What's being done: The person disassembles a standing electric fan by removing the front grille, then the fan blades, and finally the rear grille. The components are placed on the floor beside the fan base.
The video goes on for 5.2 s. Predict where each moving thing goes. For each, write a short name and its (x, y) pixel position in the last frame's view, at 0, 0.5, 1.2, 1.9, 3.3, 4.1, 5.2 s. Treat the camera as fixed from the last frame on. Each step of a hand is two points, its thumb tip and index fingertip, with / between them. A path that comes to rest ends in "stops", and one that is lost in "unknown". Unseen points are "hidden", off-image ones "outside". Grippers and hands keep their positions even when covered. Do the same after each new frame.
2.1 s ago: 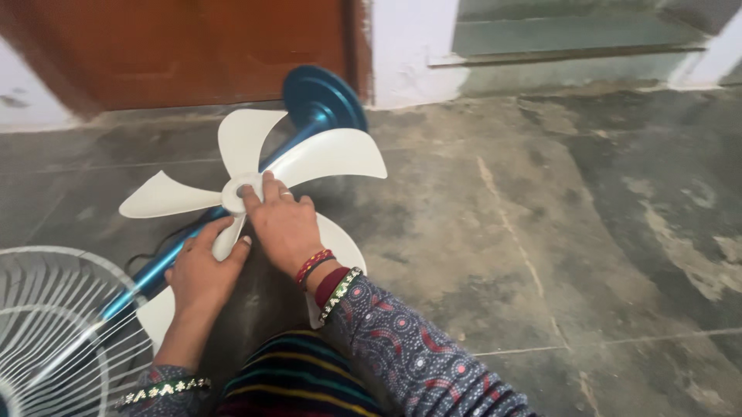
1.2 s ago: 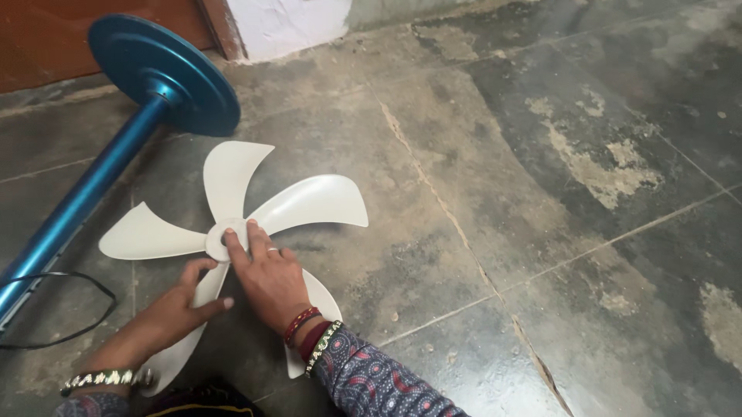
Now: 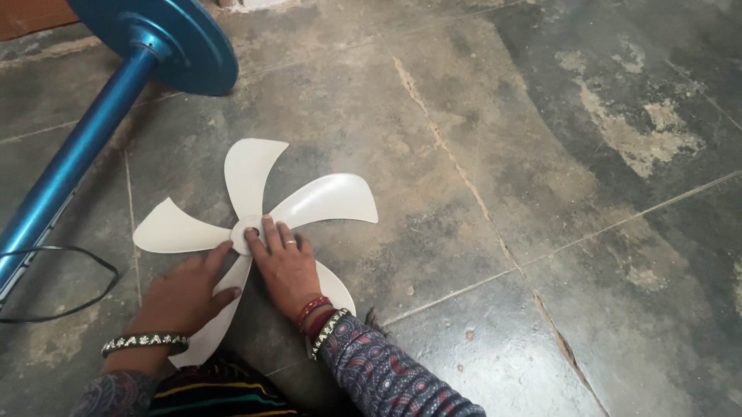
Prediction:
white five-blade fan propeller: (250, 235) (238, 254) stops
left hand: (237, 295)/(225, 245) (196, 277)/(194, 225) (88, 299)/(38, 246) outside outside outside (281, 364)/(246, 326)
right hand: (267, 259)/(250, 227) (210, 257)/(204, 223) (77, 298)/(54, 247) outside outside outside (273, 375)/(266, 339)

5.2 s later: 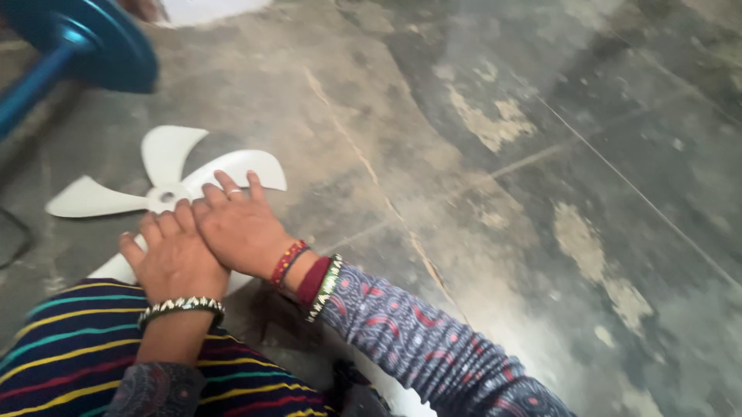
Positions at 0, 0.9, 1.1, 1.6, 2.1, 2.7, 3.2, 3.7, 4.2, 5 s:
dark grey cleaning rag: (282, 321) (286, 309) (287, 307) (61, 249) outside outside outside outside outside outside
left hand: (213, 227)/(185, 200) (273, 318)/(260, 286) (270, 292)/(251, 260) (93, 252)/(58, 195) outside outside outside outside outside outside
right hand: (207, 226)/(201, 207) (276, 289)/(276, 284) (264, 267)/(272, 267) (84, 247)/(64, 217) outside outside outside outside outside outside

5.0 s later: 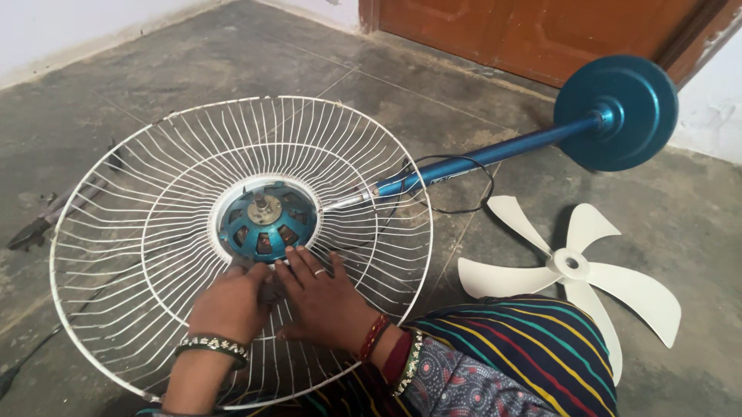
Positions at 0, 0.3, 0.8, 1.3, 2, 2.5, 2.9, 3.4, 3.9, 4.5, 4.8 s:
dark grey cleaning rag: (261, 281) (202, 279) (213, 275) (243, 281) (197, 278) (186, 257) (179, 280) (201, 289) (199, 261) (173, 270) (127, 233)
left hand: (263, 294)/(261, 278) (196, 284)/(206, 283) (212, 285)/(210, 285) (249, 301)/(246, 290) (202, 293)/(194, 281) (178, 269)/(178, 256) (174, 302)/(174, 288) (189, 307)/(198, 287) (191, 272)/(194, 241) (171, 289)/(179, 253) (113, 256)/(117, 227)
right hand: (280, 339)/(280, 263) (281, 339)/(282, 266) (283, 340)/(283, 266) (283, 340)/(284, 265) (277, 345)/(268, 286) (228, 326)/(224, 249) (188, 330)/(200, 258) (183, 331)/(217, 242) (181, 340)/(211, 238) (175, 299)/(177, 245) (184, 251)/(170, 225)

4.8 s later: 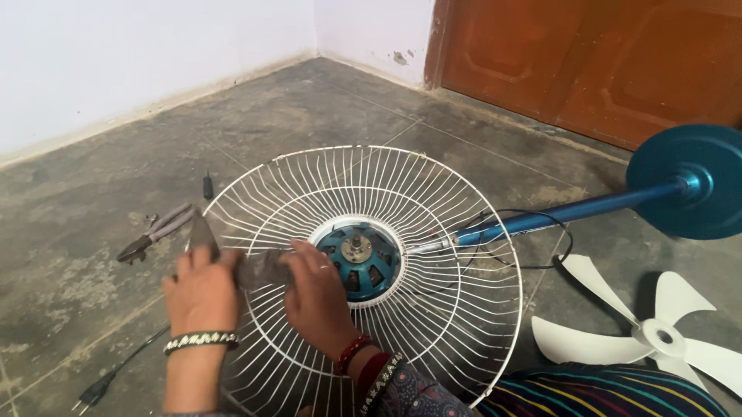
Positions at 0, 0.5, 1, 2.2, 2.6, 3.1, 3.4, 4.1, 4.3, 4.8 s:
dark grey cleaning rag: (248, 265) (259, 288) (258, 295) (234, 270) (245, 270) (269, 311) (264, 325) (316, 334) (335, 336) (303, 358)
left hand: (234, 284)/(238, 259) (240, 292)/(241, 288) (243, 299)/(245, 286) (227, 277)/(231, 256) (235, 296)/(245, 278) (261, 327)/(261, 325) (253, 328)/(251, 322) (318, 351)/(295, 315) (343, 368)/(323, 321) (317, 395)/(295, 360)
right hand: (292, 285)/(284, 261) (276, 336)/(284, 281) (269, 353)/(279, 282) (236, 309)/(228, 279) (264, 267)/(258, 240) (286, 348)/(274, 306) (286, 385)/(271, 333) (357, 406)/(338, 359) (367, 402)/(345, 354) (371, 404)/(355, 345)

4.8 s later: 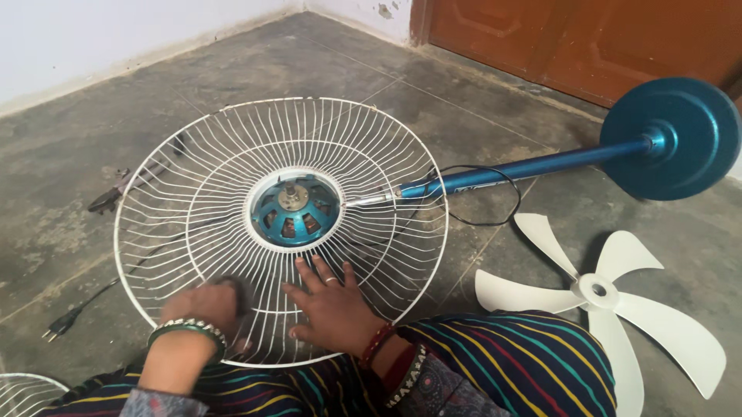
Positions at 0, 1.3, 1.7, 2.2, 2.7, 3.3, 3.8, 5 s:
dark grey cleaning rag: (235, 294) (306, 317) (289, 278) (346, 251) (365, 257) (356, 293) (336, 254) (344, 223)
left hand: (246, 327)/(229, 297) (303, 328)/(312, 318) (286, 295)/(286, 276) (344, 257)/(349, 245) (360, 258)/(360, 243) (339, 306)/(353, 289) (327, 284)/(335, 257) (336, 233)/(346, 216)
right hand: (295, 337)/(286, 285) (320, 314)/(317, 276) (355, 296)/(346, 262) (378, 244)/(369, 230) (384, 228)/(377, 227) (363, 264)/(367, 238) (348, 294)/(344, 270) (322, 301)/(347, 230)

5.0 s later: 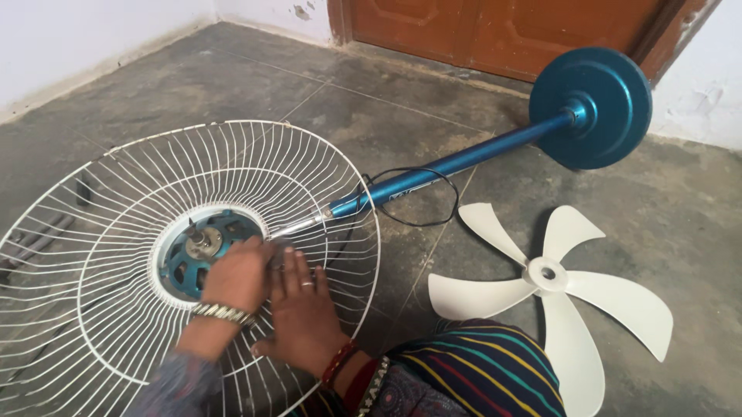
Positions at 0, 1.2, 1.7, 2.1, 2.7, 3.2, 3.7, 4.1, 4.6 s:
dark grey cleaning rag: (274, 257) (224, 202) (173, 239) (187, 296) (260, 280) (283, 258) (304, 238) (319, 223) (311, 225)
left hand: (266, 271)/(276, 249) (230, 212)/(227, 210) (163, 254)/(165, 243) (181, 326)/(183, 321) (283, 322)/(289, 287) (342, 283)/(352, 255) (336, 273)/(342, 254) (306, 227)/(312, 215) (298, 233)/(307, 223)
right hand: (258, 353)/(277, 266) (223, 343)/(236, 263) (228, 361)/(225, 265) (226, 370)/(218, 273) (298, 309)/(293, 264) (293, 261)/(297, 229) (297, 246)/(316, 218) (324, 261)/(327, 255) (314, 299)/(325, 242)

